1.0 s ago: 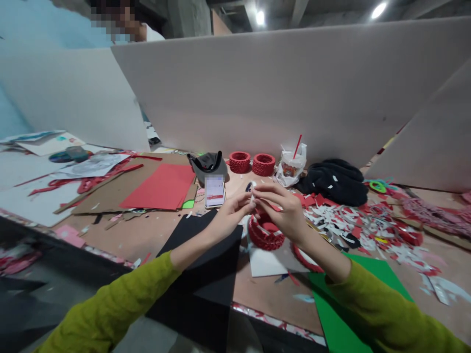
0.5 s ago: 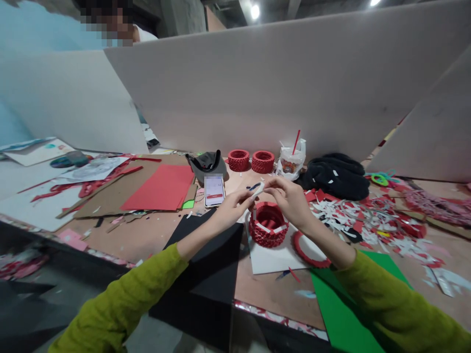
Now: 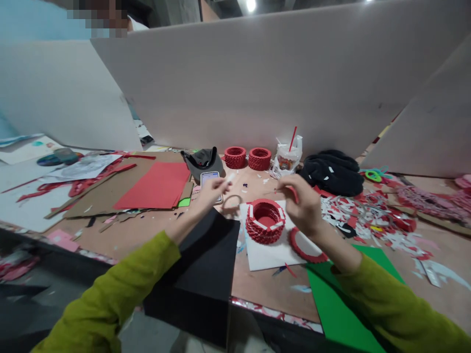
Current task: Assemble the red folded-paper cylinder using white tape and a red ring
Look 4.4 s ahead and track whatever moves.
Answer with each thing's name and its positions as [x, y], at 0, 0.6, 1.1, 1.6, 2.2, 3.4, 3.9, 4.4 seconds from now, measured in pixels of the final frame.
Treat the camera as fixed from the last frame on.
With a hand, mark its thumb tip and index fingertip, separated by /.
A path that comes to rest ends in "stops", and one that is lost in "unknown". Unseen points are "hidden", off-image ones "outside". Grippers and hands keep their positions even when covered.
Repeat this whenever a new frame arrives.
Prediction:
roll of white tape: [232, 206] [235, 196] [242, 194] [243, 193] [244, 194] [246, 191] [256, 184] [252, 201]
left hand: [235, 186]/[233, 190] [253, 197]/[242, 196] [258, 197]/[247, 196] [260, 200]/[248, 196] [260, 202]/[248, 197] [255, 204]/[257, 192] [271, 199]/[272, 188] [262, 193]/[265, 197]
right hand: [281, 190]/[275, 191] [260, 197]/[267, 201] [261, 197]/[267, 201] [262, 197]/[266, 201] [263, 193]/[272, 188] [254, 193]/[245, 183] [264, 187]/[260, 187] [267, 184]/[266, 187]

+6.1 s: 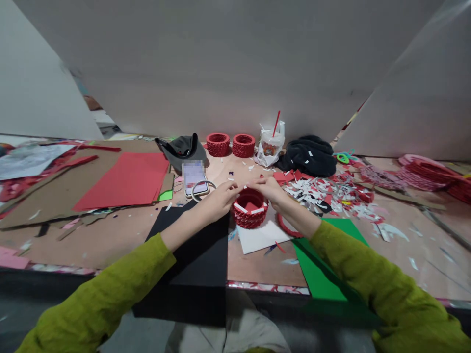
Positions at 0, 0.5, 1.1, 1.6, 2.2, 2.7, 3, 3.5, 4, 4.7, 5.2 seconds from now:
left hand: [239, 197]/[249, 191] [237, 198]/[246, 192] [247, 221]/[243, 180] [252, 224]/[247, 190] stops

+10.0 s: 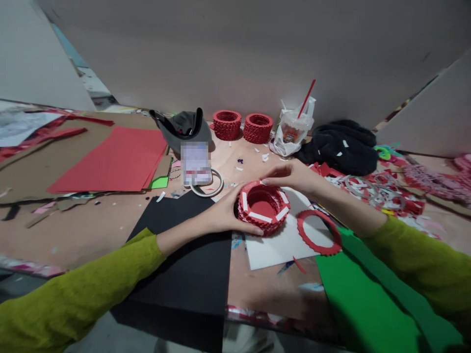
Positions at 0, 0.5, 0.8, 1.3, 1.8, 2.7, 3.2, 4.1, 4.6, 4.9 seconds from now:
right hand: [262, 184]/[261, 182] [263, 183]/[261, 183] [263, 183]/[258, 186] [263, 181]/[260, 184] [262, 183]/[261, 185] [265, 182]/[262, 186] [278, 167]/[277, 167] [295, 155]/[288, 148] [263, 182]/[260, 177] [266, 183]/[268, 184]

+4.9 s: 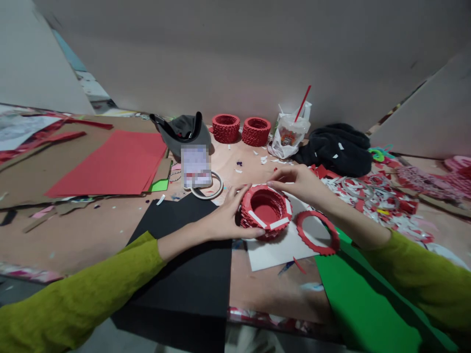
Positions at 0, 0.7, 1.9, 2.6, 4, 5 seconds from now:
left hand: [263, 239]/[257, 185] [267, 245]/[262, 190] [271, 245]/[261, 195] stops
right hand: [266, 185]/[268, 186] [266, 173]/[264, 180] [272, 192]/[269, 198] [270, 192]/[270, 193] stops

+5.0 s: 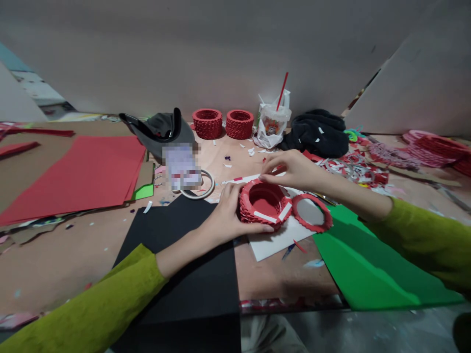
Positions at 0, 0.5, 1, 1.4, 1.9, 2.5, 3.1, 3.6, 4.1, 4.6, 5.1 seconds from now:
red folded-paper cylinder: [265, 206] [265, 205] [262, 202] [259, 201] [265, 201] [271, 201] stops
left hand: [272, 232]/[256, 184] [272, 232]/[256, 183] [271, 228]/[249, 184] [263, 226]/[246, 175] [268, 233]/[251, 178] [267, 221]/[260, 180] stops
right hand: [262, 178]/[262, 182] [262, 179]/[263, 183] [276, 152]/[275, 155] [269, 164]/[265, 169] [266, 180]/[262, 176] [264, 176]/[260, 183] [264, 177]/[262, 177] [261, 179]/[260, 177] [267, 178]/[261, 184] [264, 180]/[261, 184] [262, 176]/[261, 179]

